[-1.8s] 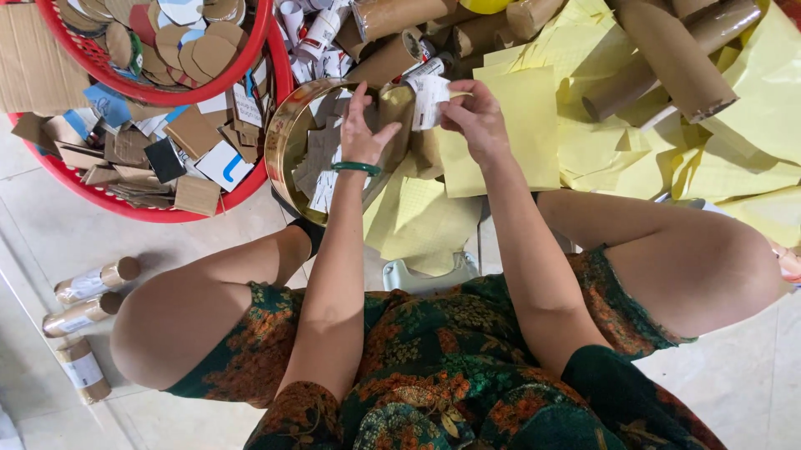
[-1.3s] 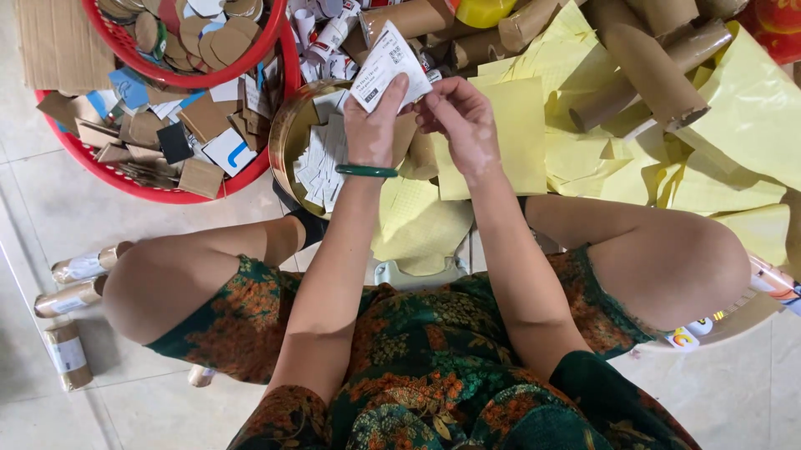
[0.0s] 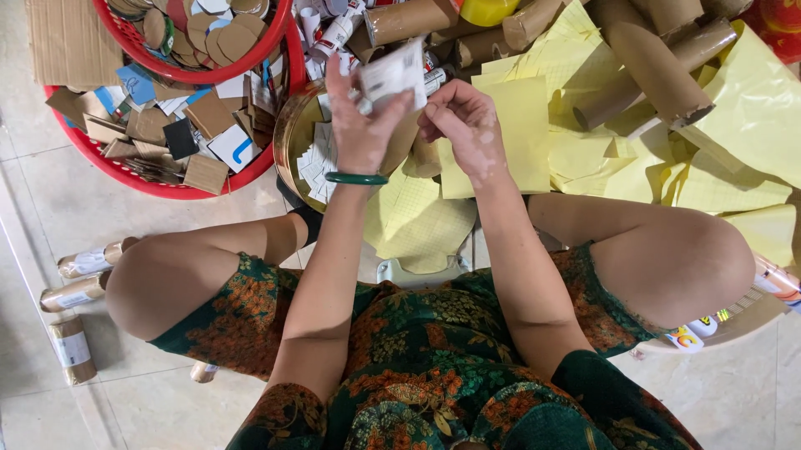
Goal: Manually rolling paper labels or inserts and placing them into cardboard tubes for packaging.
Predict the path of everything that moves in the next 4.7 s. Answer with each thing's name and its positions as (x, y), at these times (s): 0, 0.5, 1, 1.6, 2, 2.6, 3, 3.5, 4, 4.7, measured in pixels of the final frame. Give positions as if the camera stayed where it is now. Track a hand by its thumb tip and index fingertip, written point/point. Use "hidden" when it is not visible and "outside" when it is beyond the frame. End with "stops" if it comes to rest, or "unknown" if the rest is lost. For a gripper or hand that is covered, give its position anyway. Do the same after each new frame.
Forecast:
cardboard tube stuffed with yellow paper: (402, 140) (402, 140) (402, 140) (402, 140) (403, 127) (426, 112) (431, 112) (448, 111) (459, 114) (459, 108)
white shipping label: (393, 77) (432, 87) (422, 91) (362, 84) (468, 87) (453, 115) (454, 116) (451, 111) (451, 119) (437, 125)
left hand: (403, 93)/(341, 37) (426, 118)/(426, 104) (390, 103)/(390, 100) (361, 100)/(361, 98) (409, 145)/(379, 113) (400, 95)/(423, 95) (427, 111)/(428, 90) (418, 104)/(458, 98) (467, 146)/(451, 106) (453, 139)/(436, 85)
right hand: (430, 109)/(429, 111) (438, 109)/(439, 109) (435, 109)/(440, 108) (473, 93)/(478, 98) (480, 95)/(484, 84) (469, 106)/(477, 92) (468, 109)/(475, 93) (469, 114)/(481, 58) (467, 120)/(482, 51) (441, 118)/(458, 77)

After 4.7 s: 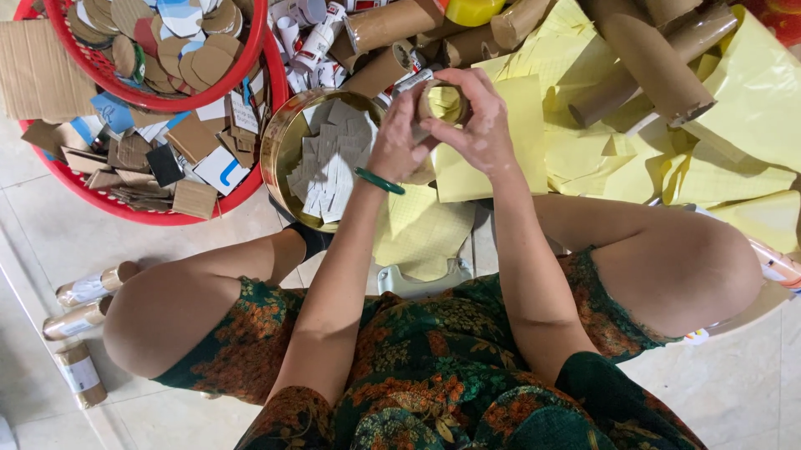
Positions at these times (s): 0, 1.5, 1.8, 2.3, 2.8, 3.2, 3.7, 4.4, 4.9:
cardboard tube stuffed with yellow paper: (442, 108) (402, 120) (388, 129) (388, 129) (405, 117) (377, 136) (375, 152) stops
white shipping label: (421, 125) (394, 133) (383, 140) (383, 140) hidden hidden hidden hidden hidden
orange tape dispenser: (471, 9) hidden (473, 5) (465, 37) (480, 68) (465, 80) (434, 104) (430, 121) (431, 119)
round cardboard cap: hidden hidden hidden hidden (413, 100) (378, 118) (380, 140) (369, 126) (379, 129)
left hand: (442, 138)/(422, 84) (404, 150)/(381, 109) (291, 35)/(282, 25) (250, 13)/outside (418, 115)/(406, 84) (394, 135)/(372, 100) (384, 160)/(367, 126) (351, 120)/(354, 123) (367, 122)/(361, 115)

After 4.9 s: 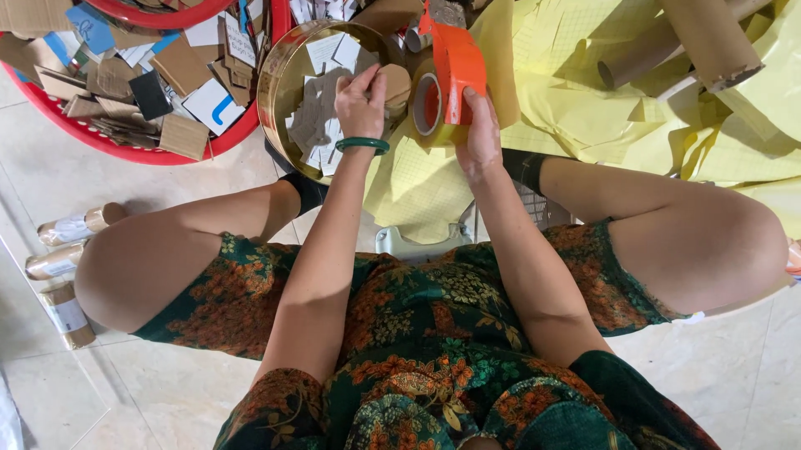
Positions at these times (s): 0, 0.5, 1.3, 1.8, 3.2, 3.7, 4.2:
cardboard tube stuffed with yellow paper: (393, 105) (392, 103) (395, 94) (408, 85) (390, 1) outside outside
orange tape dispenser: (452, 77) (450, 78) (470, 70) (481, 72) hidden hidden hidden
round cardboard cap: (393, 85) (392, 90) (395, 84) hidden (450, 50) stops
left hand: (381, 75)/(374, 67) (385, 85)/(379, 66) (385, 76)/(382, 68) (397, 79)/(378, 66) (410, 27)/outside (399, 19)/outside outside
right hand: (471, 90)/(459, 76) (470, 88)/(467, 67) (486, 85)/(493, 55) (499, 86)/(504, 53) outside unknown

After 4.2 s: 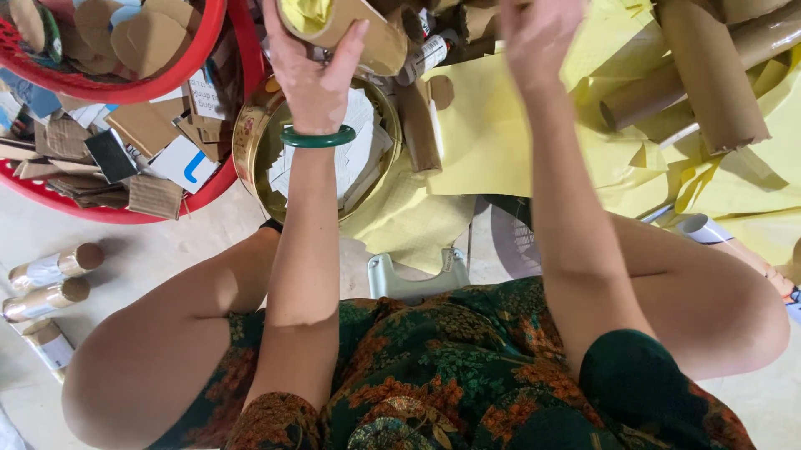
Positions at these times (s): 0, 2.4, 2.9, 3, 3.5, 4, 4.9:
cardboard tube stuffed with yellow paper: (347, 25) (345, 58) (346, 56) (344, 54) (344, 52) (342, 46) (409, 39)
round gold tin of labels: (318, 148) hidden hidden hidden outside outside hidden
yellow paper sheet: (486, 127) (486, 127) (486, 127) (486, 127) (486, 127) (486, 127) (463, 112)
left hand: (365, 30)/outside (358, 57)/(297, 11) (359, 54)/(302, 11) (360, 54)/(301, 11) (360, 53)/(298, 5) (360, 51)/(288, 1) (428, 37)/outside

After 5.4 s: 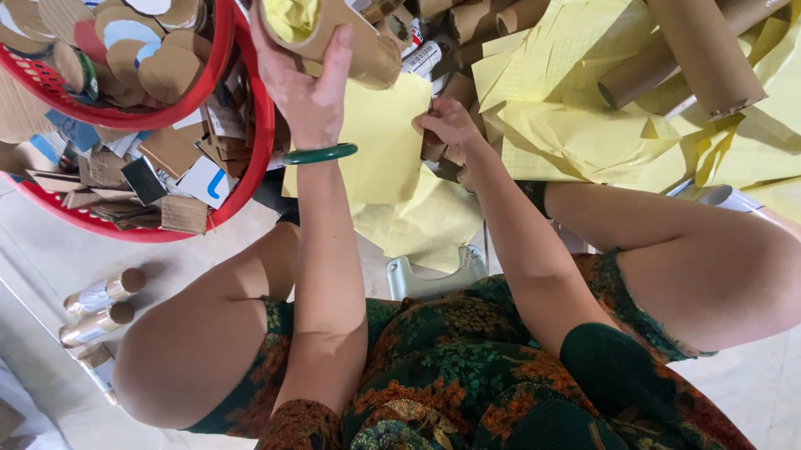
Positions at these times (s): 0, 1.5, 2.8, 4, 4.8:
cardboard tube stuffed with yellow paper: (335, 35) (363, 84) (406, 118) (397, 120) (397, 120)
yellow paper sheet: (369, 138) (162, 258) stops
left hand: (348, 32)/outside (374, 87)/(328, 54) (422, 129)/(396, 84) (378, 62)/(368, 35) (365, 24)/(383, 53)
right hand: (413, 120)/(413, 117) (405, 102)/(403, 92) (435, 95)/(433, 83) unknown

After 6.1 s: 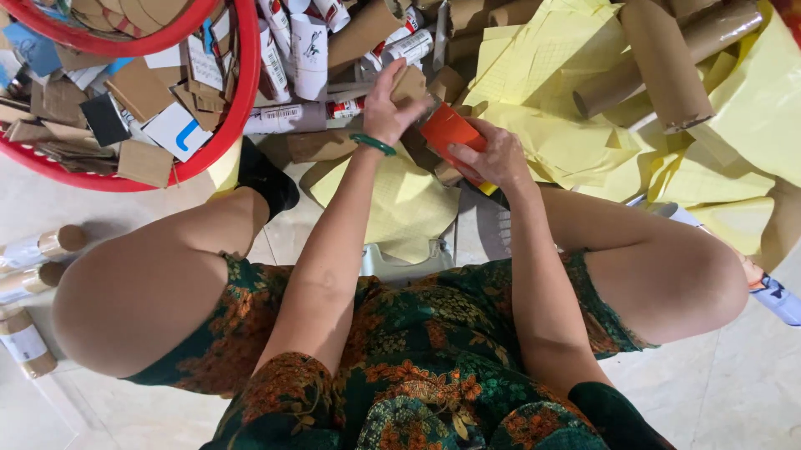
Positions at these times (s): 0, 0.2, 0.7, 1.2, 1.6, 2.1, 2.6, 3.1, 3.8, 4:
cardboard tube stuffed with yellow paper: (407, 95) (403, 100) (397, 103) (392, 108) (392, 108) (392, 108) (392, 108) (396, 106) (390, 101) (396, 106)
orange tape dispenser: (454, 140) (449, 140) (458, 131) (451, 102) (454, 108) (522, 136) (452, 132) (454, 135) (470, 106) (483, 96)
round cardboard cap: (408, 85) (403, 91) (397, 94) (398, 97) (398, 100) (399, 103) (399, 103) (399, 99) (384, 90) (390, 98)
left hand: (415, 90)/(401, 65) (418, 107)/(395, 65) (395, 114)/(399, 62) (389, 48)/(405, 53) (383, 52)/(407, 65) (351, 55)/(357, 60) (366, 84)/(369, 79) (427, 108)/(384, 70) (407, 96)/(377, 73) (407, 102)/(380, 73)
right hand: (450, 149)/(465, 122) (441, 156)/(460, 123) (457, 148)/(477, 118) (473, 129)/(469, 84) (475, 129)/(471, 88) (532, 150)/(540, 110) (460, 148)/(469, 115) (459, 148)/(465, 115) (442, 147)/(446, 97) (459, 124)/(471, 73)

